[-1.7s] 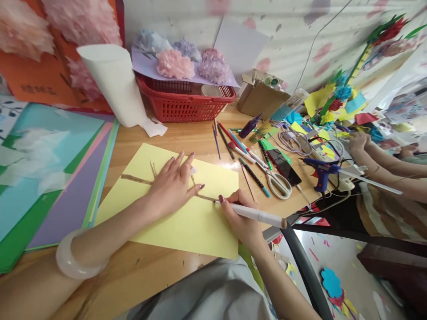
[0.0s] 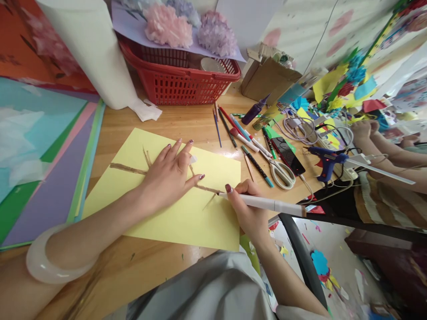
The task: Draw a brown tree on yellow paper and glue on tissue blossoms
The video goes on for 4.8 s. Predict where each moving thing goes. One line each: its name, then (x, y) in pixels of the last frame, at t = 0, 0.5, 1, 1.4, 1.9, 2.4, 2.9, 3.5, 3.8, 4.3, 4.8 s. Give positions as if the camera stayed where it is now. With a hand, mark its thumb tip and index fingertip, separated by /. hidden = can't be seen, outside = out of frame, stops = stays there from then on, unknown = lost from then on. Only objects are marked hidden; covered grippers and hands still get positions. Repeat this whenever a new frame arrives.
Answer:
white-barreled brown marker: (263, 203) (262, 206) (259, 206) (258, 205) (258, 211) (255, 220) (252, 227) (257, 227) (244, 258) (240, 249) (235, 268)
right hand: (227, 189)/(235, 203) (224, 190)/(232, 203) (226, 190)/(232, 204) (224, 188)/(233, 202) (224, 192)/(231, 206) (220, 199)/(228, 214) (214, 203)/(222, 219) (220, 205)/(224, 207) (214, 223)/(222, 223) (212, 220)/(216, 225) (208, 227)/(210, 231)

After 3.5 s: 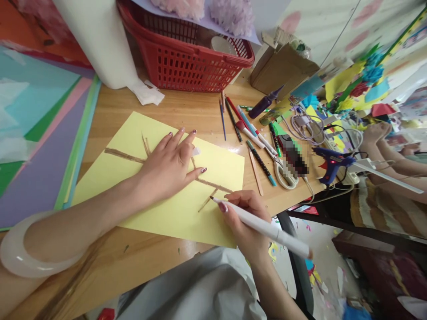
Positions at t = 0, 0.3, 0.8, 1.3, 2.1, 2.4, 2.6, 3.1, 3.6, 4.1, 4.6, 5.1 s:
white-barreled brown marker: (260, 226) (244, 256) (240, 247) (233, 265) (234, 263) (234, 262) (239, 254) (274, 226) (269, 233) (259, 230) (254, 229) (259, 239)
left hand: (201, 166)/(197, 139) (202, 167)/(196, 144) (203, 166)/(198, 135) (203, 165)/(198, 136) (202, 166)/(196, 138) (202, 167)/(196, 137) (202, 166)/(196, 140) (202, 167)/(194, 147) (200, 170)/(198, 149) (197, 171)/(199, 145) unknown
right hand: (222, 200)/(226, 202) (214, 218)/(222, 218) (211, 215)/(216, 220) (207, 221)/(209, 226) (208, 216)/(212, 224) (209, 210)/(214, 218) (214, 205)/(220, 212) (240, 195)/(242, 208) (237, 197)/(238, 208) (228, 198)/(233, 209) (225, 199)/(230, 208) (227, 208)/(230, 205)

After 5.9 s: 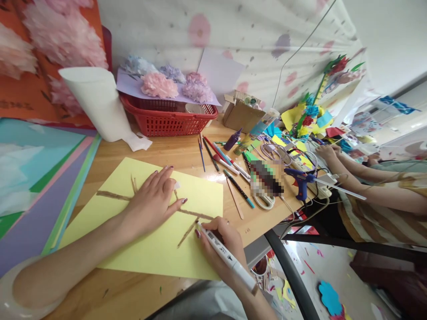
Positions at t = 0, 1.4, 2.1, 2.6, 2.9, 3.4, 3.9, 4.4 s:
yellow paper sheet with tree drawing: (147, 220) (147, 220) (147, 220) (160, 223) (166, 237) (170, 244) stops
white-barreled brown marker: (227, 257) (223, 264) (219, 270) (262, 265) (268, 265) (259, 249) (263, 238) (257, 232)
small white marker cap: (177, 186) (177, 186) (178, 185) (177, 188) (180, 186) (150, 167) (125, 162) (118, 163)
left hand: (182, 199)/(174, 187) (182, 199)/(175, 187) (182, 199)/(175, 186) (184, 203)/(178, 188) (184, 204)/(185, 187) (160, 179)/(157, 172) (138, 172)/(129, 171) (126, 171)/(122, 173)
right hand: (202, 229)/(205, 231) (195, 238)/(197, 242) (189, 250)/(191, 254) (231, 234)/(231, 243) (235, 233)/(235, 241) (228, 227)/(228, 236) (238, 219)/(239, 228) (240, 215)/(236, 234)

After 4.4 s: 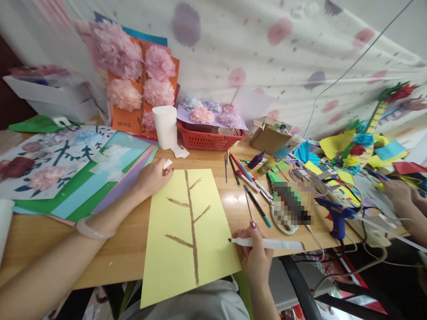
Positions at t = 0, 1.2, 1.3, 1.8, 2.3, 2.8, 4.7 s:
yellow paper sheet with tree drawing: (189, 231) (186, 225) (185, 220) (187, 217) stops
white-barreled brown marker: (267, 244) (262, 240) (263, 241) (290, 209) (227, 179) (216, 180) (244, 152)
small white marker cap: (167, 164) (175, 167) (171, 162) (167, 160) (191, 180) (199, 187) hidden
left hand: (171, 170)/(168, 171) (177, 176)/(173, 173) (173, 172)/(169, 171) (167, 158)/(166, 171) (195, 183)/(194, 186) (199, 190)/(198, 190) unknown
right hand: (252, 223)/(247, 241) (245, 226)/(243, 242) (246, 226)/(242, 239) (287, 195)/(264, 199) (222, 166)/(220, 180) (215, 169)/(217, 184) (232, 164)/(217, 161)

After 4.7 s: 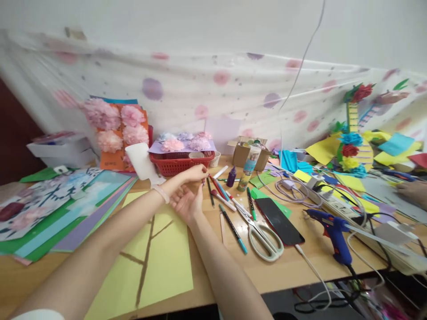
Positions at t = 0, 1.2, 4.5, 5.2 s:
white tissue roll: (141, 161) (141, 160) hidden (170, 196)
right hand: (201, 184)/(181, 183) (176, 190)/(173, 187) unknown

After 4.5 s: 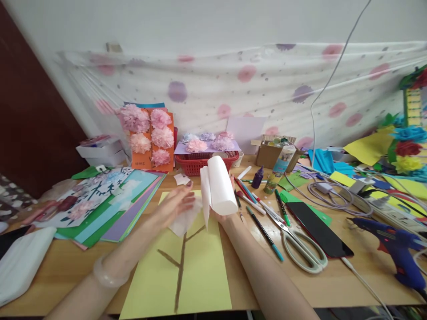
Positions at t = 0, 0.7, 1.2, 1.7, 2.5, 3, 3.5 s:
white tissue roll: hidden (203, 198) (202, 194) (226, 187) (210, 193) (201, 196) (227, 190)
white tissue sheet: hidden (178, 193) (185, 196) (178, 205) (180, 214) stops
white tissue sheet: hidden hidden hidden hidden (189, 176) (176, 187) (180, 209)
left hand: (192, 185)/(189, 190) (177, 166)/(170, 183) (187, 190)/(179, 197) (175, 183)/(169, 189) (175, 160)/(180, 163) (177, 171)/(163, 185) (176, 185)/(176, 188)

